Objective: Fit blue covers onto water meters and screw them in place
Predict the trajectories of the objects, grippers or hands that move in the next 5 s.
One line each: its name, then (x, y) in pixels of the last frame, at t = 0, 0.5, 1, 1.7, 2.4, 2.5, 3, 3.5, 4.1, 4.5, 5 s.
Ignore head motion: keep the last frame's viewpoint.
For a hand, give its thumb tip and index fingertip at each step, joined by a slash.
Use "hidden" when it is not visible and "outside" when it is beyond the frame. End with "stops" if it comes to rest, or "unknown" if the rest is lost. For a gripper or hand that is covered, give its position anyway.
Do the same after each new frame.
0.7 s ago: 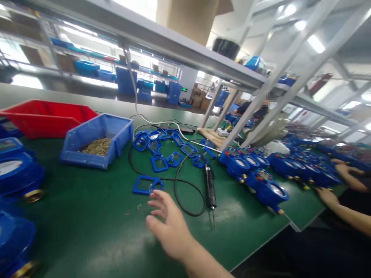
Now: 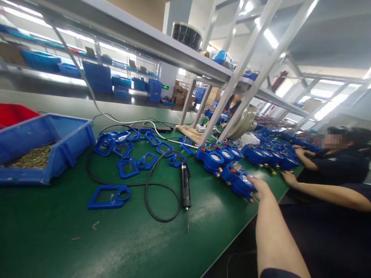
blue water meter with white dial: (240, 182) (234, 186) (226, 210) outside outside outside outside outside outside stops
right hand: (248, 172)/(247, 174) (239, 185)/(240, 183) (231, 213)/(230, 210) outside/(101, 237) (60, 257)/(74, 221) (55, 260)/(70, 223) (95, 206)/(94, 205) outside (126, 195)/(135, 180) (128, 198)/(131, 186) (127, 200)/(128, 188)

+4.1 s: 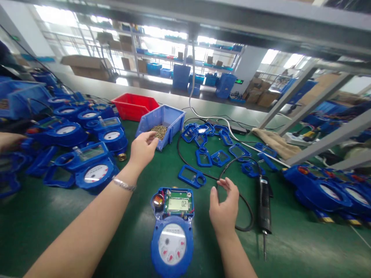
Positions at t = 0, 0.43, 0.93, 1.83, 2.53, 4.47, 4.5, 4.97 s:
blue meter cover with window: (192, 177) (192, 177) (192, 177) (204, 176) (216, 202) (241, 254) (235, 248) (221, 250)
handful of brass screws: hidden hidden (161, 127) (173, 170) (171, 166) stops
left hand: (158, 139)/(156, 134) (171, 133)/(165, 132) (167, 119)/(164, 124) (180, 163)/(175, 162) (218, 194)/(202, 162) unknown
right hand: (215, 188)/(224, 179) (215, 191)/(220, 182) (211, 191)/(213, 182) (210, 181)/(209, 183) (243, 222)/(231, 219) outside/(249, 250) (272, 276)/(246, 246) outside

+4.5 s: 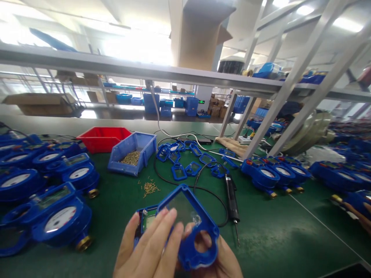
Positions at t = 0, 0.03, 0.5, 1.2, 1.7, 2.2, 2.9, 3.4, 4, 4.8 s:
blue water meter with white dial: (148, 234) (148, 234) (148, 234) (148, 234) (146, 243) (145, 243) (147, 244) stops
blue meter cover with window: (188, 225) (187, 225) (177, 229) (183, 230) (162, 228) (164, 227) stops
right hand: (207, 230)/(196, 222) (206, 230)/(195, 221) (205, 255)/(193, 250) (176, 263)/(178, 216) (164, 253)/(163, 215) (162, 250)/(163, 216) (161, 249)/(163, 216) (162, 252)/(162, 215) (161, 252)/(161, 215) (160, 255)/(161, 216)

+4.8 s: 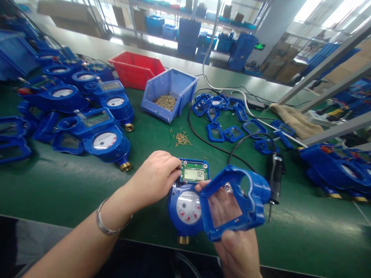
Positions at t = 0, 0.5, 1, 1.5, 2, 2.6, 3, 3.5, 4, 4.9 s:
blue meter cover with window: (232, 202) (234, 201) (233, 201) (235, 199) (236, 198) (225, 161) (190, 167) (188, 170) (188, 170) (190, 172)
left hand: (180, 169)/(178, 172) (180, 170)/(180, 169) (180, 170)/(179, 172) (180, 173)/(181, 169) (179, 171)/(181, 171) (179, 184)/(181, 159) (182, 184)/(169, 141) (182, 183)/(166, 140) (176, 177)/(174, 147) (185, 177)/(180, 161)
right hand: (225, 235)/(222, 185) (225, 234)/(219, 183) (228, 232)/(221, 183) (239, 224)/(225, 179) (258, 224)/(223, 179) (218, 185)/(225, 154) (187, 182)/(190, 153) (185, 185)/(185, 157) (186, 186)/(185, 157) (191, 185)/(187, 162)

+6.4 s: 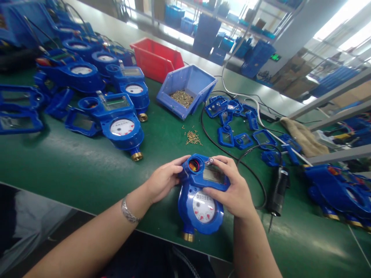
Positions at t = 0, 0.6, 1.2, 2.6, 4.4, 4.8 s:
blue water meter with white dial: (202, 198) (199, 197) (198, 197) (194, 199) hidden (199, 196)
left hand: (185, 168)/(193, 158) (184, 172)/(192, 157) (187, 171)/(191, 155) (194, 163)/(187, 156) unknown

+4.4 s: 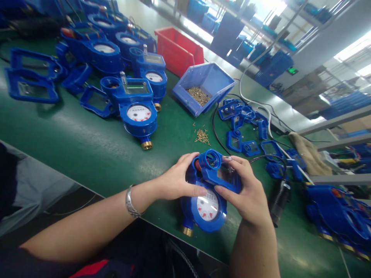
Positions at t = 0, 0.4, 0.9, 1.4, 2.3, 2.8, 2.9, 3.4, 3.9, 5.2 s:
blue water meter with white dial: hidden (207, 195) (207, 196) (207, 195) (206, 196) (209, 196) (209, 197) (212, 198) (245, 206) (234, 227)
blue meter cover with window: (219, 171) (217, 171) (216, 171) (215, 172) (214, 171) (214, 173) (214, 174) (219, 176) (247, 236) (239, 268)
right hand: (214, 185)/(222, 161) (211, 185)/(218, 159) (211, 184)/(216, 159) (211, 184)/(215, 161) (236, 162)/(228, 154) (225, 159)/(219, 165) (225, 160)/(218, 164) (232, 160)/(223, 165) (280, 253)/(260, 197) outside/(257, 216)

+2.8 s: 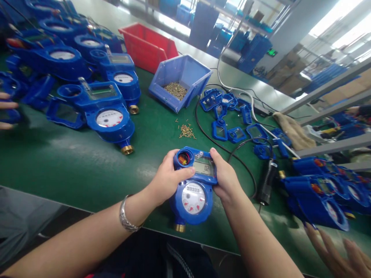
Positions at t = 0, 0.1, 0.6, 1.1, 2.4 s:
blue water meter with white dial: (194, 188) (194, 189) (196, 190) (218, 192) (208, 214)
blue meter cover with window: (197, 164) (197, 166) (202, 166) (221, 220) (210, 253)
left hand: (194, 167)/(186, 154) (195, 167)/(186, 153) (201, 170)/(188, 150) (204, 236)/(213, 166) (201, 269)/(182, 182)
right hand: (207, 149)/(201, 156) (207, 150)/(200, 155) (213, 149)/(204, 155) (251, 230)/(234, 180) (234, 274)/(230, 198)

